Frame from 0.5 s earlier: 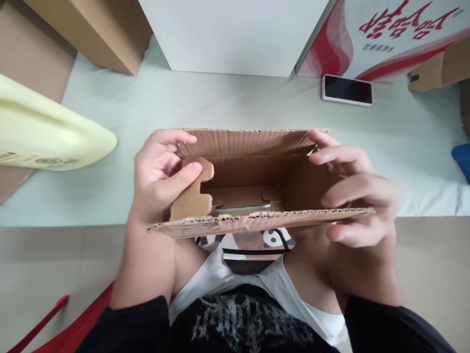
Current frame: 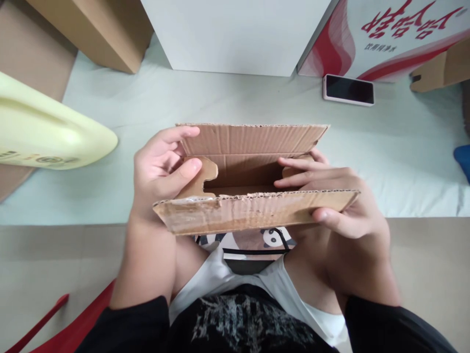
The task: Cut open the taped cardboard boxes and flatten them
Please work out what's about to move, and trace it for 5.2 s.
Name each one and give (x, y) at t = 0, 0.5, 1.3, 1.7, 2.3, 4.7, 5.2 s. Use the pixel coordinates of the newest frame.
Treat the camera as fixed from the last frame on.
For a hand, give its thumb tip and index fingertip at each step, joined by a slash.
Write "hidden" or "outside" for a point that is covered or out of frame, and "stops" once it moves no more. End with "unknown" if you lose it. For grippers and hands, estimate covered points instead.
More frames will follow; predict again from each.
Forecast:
brown cardboard box with torn edges: (251, 178) (251, 182) (250, 188) (250, 187) (252, 169) (257, 128) (257, 127)
left hand: (203, 163)/(197, 132) (190, 149)/(195, 154) (172, 152)/(167, 151) (201, 176)/(210, 180) (157, 148)/(148, 143) unknown
right hand: (305, 221)/(280, 195) (299, 220)/(281, 197) (300, 196)/(323, 141) (308, 167)/(302, 172) (296, 194)/(305, 150) (306, 159)/(323, 133) (305, 159)/(322, 132)

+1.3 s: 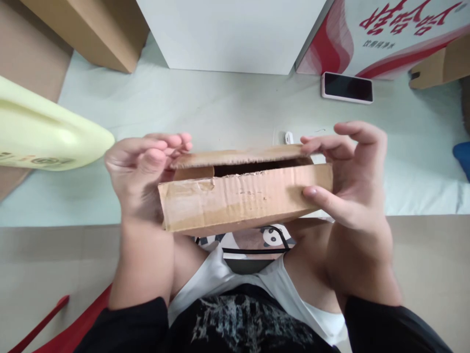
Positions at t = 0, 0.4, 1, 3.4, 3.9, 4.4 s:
brown cardboard box with torn edges: (246, 188) (248, 187) (250, 168) (254, 127) (254, 126) (272, 133)
left hand: (165, 152)/(161, 151) (197, 177)/(206, 180) (151, 148)/(142, 143) unknown
right hand: (297, 195)/(320, 140) (306, 166)/(300, 171) (294, 193)/(302, 148) (303, 158)/(320, 131) (303, 157)/(320, 130) (343, 135)/(319, 129)

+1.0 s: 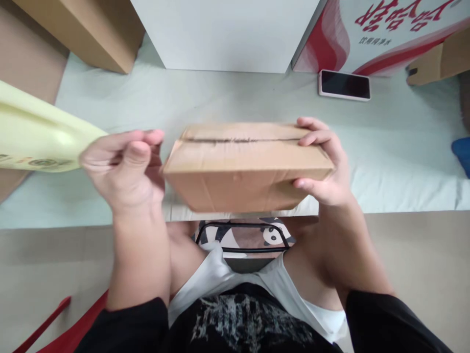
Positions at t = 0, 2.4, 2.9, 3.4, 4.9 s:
brown cardboard box with torn edges: (246, 167) (250, 126) (250, 125) (268, 131) (222, 160)
right hand: (290, 191)/(298, 146) (298, 155)/(316, 129) (298, 155)/(316, 128) (338, 132)/(315, 126) unknown

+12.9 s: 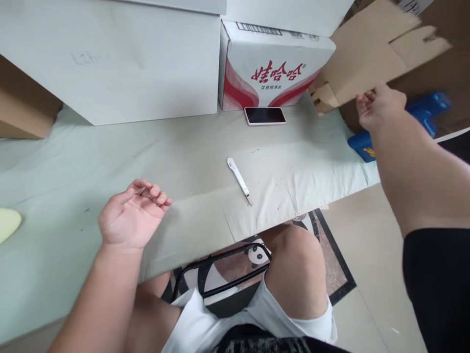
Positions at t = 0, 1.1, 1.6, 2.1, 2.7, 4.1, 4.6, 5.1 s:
small taped brown cardboard box: (23, 103) (23, 103) outside (152, 227) (172, 238) (186, 186) (207, 164) (206, 178)
left hand: (137, 191)/(144, 187) (4, 216)/(39, 214) outside unknown

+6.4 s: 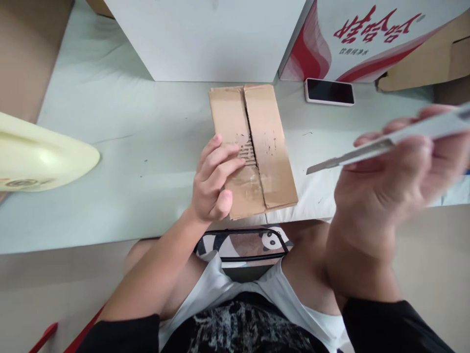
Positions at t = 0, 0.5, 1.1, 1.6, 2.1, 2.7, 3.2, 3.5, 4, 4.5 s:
small taped brown cardboard box: (253, 150) (245, 151) (244, 152) (244, 152) (247, 151) (248, 151) (248, 150) (243, 145) (224, 111) (230, 117)
white utility knife: (397, 140) (353, 214) (332, 222) (326, 229) (332, 221) hidden (366, 204) (297, 147) hidden hidden
left hand: (226, 191)/(249, 165) (222, 197)/(241, 166) (224, 198)/(242, 166) (224, 196)/(244, 165) (227, 195)/(246, 165) (228, 196)/(246, 165) (226, 197)/(245, 165) (214, 193)/(232, 161) (201, 175)/(198, 139) (222, 184)/(216, 148)
right hand: (385, 136)/(376, 110) (304, 217)/(294, 185) (295, 212)/(313, 208) (289, 216)/(298, 210) (293, 216)/(300, 198) (304, 229)/(333, 188) (407, 178)/(401, 126) (299, 160)/(291, 147) (268, 174)/(261, 162) (271, 172)/(286, 129)

